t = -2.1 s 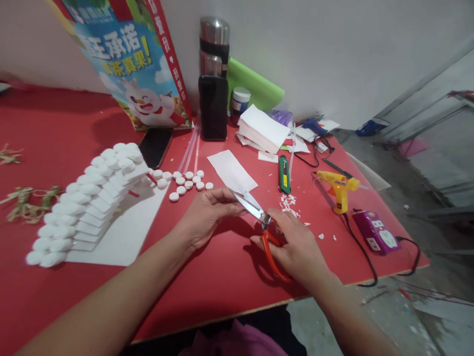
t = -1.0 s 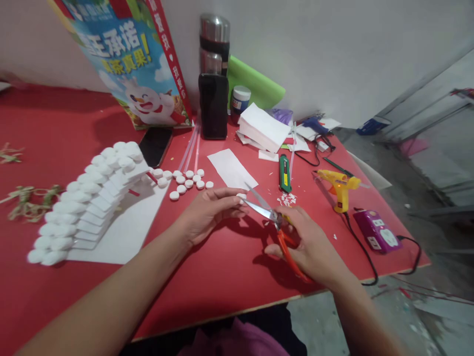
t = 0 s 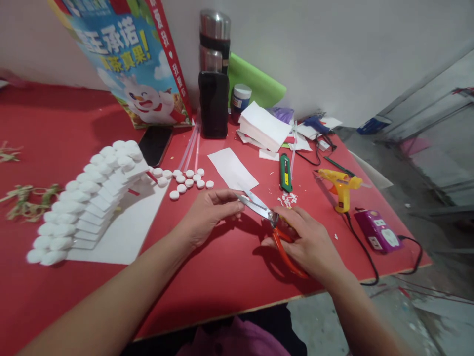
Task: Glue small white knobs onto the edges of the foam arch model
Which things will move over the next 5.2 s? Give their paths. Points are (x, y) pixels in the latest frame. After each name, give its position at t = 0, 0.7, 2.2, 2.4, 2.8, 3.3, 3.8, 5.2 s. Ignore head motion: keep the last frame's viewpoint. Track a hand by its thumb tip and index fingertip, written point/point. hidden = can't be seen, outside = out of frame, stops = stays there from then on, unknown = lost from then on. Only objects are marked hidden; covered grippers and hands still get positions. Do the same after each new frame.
scissors with red and yellow handles: (273, 218) (273, 221) (312, 203) stops
small white knob: (242, 199) (240, 196) (245, 202) (243, 201) (234, 195) (237, 196) (235, 189) (202, 174)
left hand: (247, 206)/(247, 200) (249, 206)/(247, 205) (252, 208)/(245, 204) (246, 207)/(246, 202) (233, 199)/(241, 195) (240, 201)/(241, 196) (239, 193)/(232, 188) (206, 183)/(205, 178)
right hand: (268, 230)/(271, 212) (271, 233)/(272, 217) (314, 210)/(321, 204) (278, 198)/(279, 191) (231, 201)/(236, 198) (239, 194)/(239, 197) (247, 180)/(250, 189) (247, 181)/(247, 176)

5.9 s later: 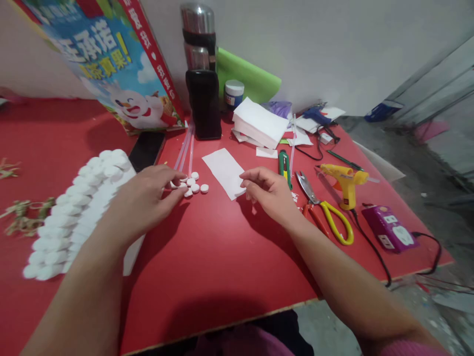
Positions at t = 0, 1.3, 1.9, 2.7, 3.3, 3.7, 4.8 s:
white tissue sheet: (224, 172) (224, 170) (249, 164) (248, 206) (253, 209) (256, 212) (249, 211)
left hand: (185, 186)/(186, 184) (201, 181)/(196, 187) (226, 161)/(219, 169) (230, 186)/(225, 188) (222, 193)/(227, 192) (234, 190)/(238, 199) (236, 197)/(230, 193)
right hand: (243, 184)/(241, 180) (234, 194)/(235, 193) (272, 169)/(275, 172) (242, 194)/(236, 182) (254, 188)/(248, 190) (254, 192)/(247, 194) (237, 192)/(244, 194)

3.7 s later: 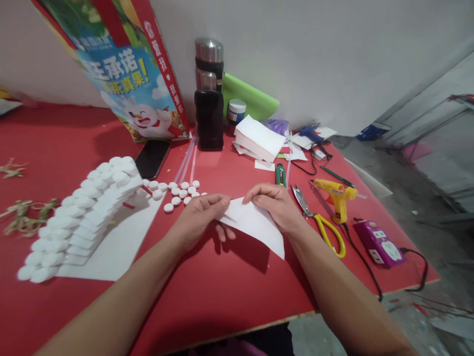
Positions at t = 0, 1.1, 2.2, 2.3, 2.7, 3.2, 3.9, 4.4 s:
white tissue sheet: (254, 222) (247, 220) (246, 212) (245, 212) (248, 220) (248, 216) (246, 213) (249, 222)
left hand: (234, 200)/(237, 208) (236, 206)/(229, 203) (229, 201)/(230, 197) (228, 201)/(230, 193) (231, 205)/(233, 199) (230, 201)/(229, 199) (220, 199)/(219, 198) (234, 212)/(230, 208)
right hand: (253, 203)/(246, 204) (236, 202)/(243, 204) (251, 201)/(249, 198) (253, 199)/(254, 196) (242, 208)/(241, 203) (243, 207)/(238, 202) (287, 174)/(276, 170) (226, 215)/(235, 225)

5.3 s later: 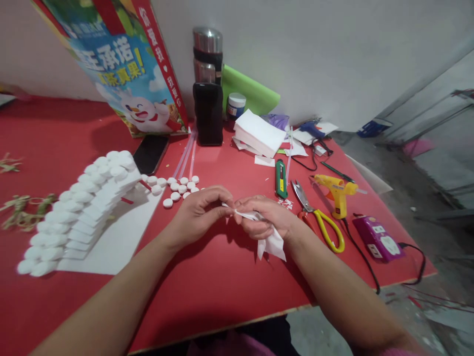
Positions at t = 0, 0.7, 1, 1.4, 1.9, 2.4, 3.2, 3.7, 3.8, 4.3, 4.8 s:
white tissue sheet: (264, 232) (234, 205) (232, 207) (258, 232) (243, 210) (252, 224) stops
left hand: (233, 207)/(232, 213) (238, 210)/(229, 205) (237, 208)/(229, 207) (235, 210)/(233, 212) (236, 205)/(229, 207) (236, 202)/(230, 207) (226, 201)/(226, 208) (231, 203)/(236, 207) (231, 202)/(237, 204) (235, 200)/(237, 202) (231, 199)/(232, 201)
right hand: (236, 210)/(238, 221) (239, 211)/(243, 219) (239, 212)/(241, 222) (237, 210)/(240, 220) (236, 209)/(241, 219) (231, 203)/(238, 209) (225, 202)/(232, 212) (229, 197)/(235, 208) (231, 196)/(233, 204) (230, 198)/(236, 203) (230, 197)/(238, 202)

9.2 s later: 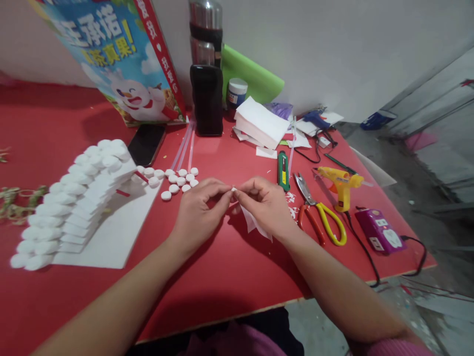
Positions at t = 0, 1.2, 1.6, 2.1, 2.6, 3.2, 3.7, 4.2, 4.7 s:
white tissue sheet: (253, 222) (257, 221) (250, 230) (258, 225) (256, 226) (258, 221) (259, 224) (263, 223) (260, 217)
right hand: (232, 192)/(237, 197) (232, 191)/(238, 195) (233, 196)/(235, 201) (235, 191)/(239, 194) (233, 192)/(237, 196) (235, 193)/(237, 198) (235, 196)/(240, 202) (238, 184)/(231, 209) (235, 209)/(227, 201)

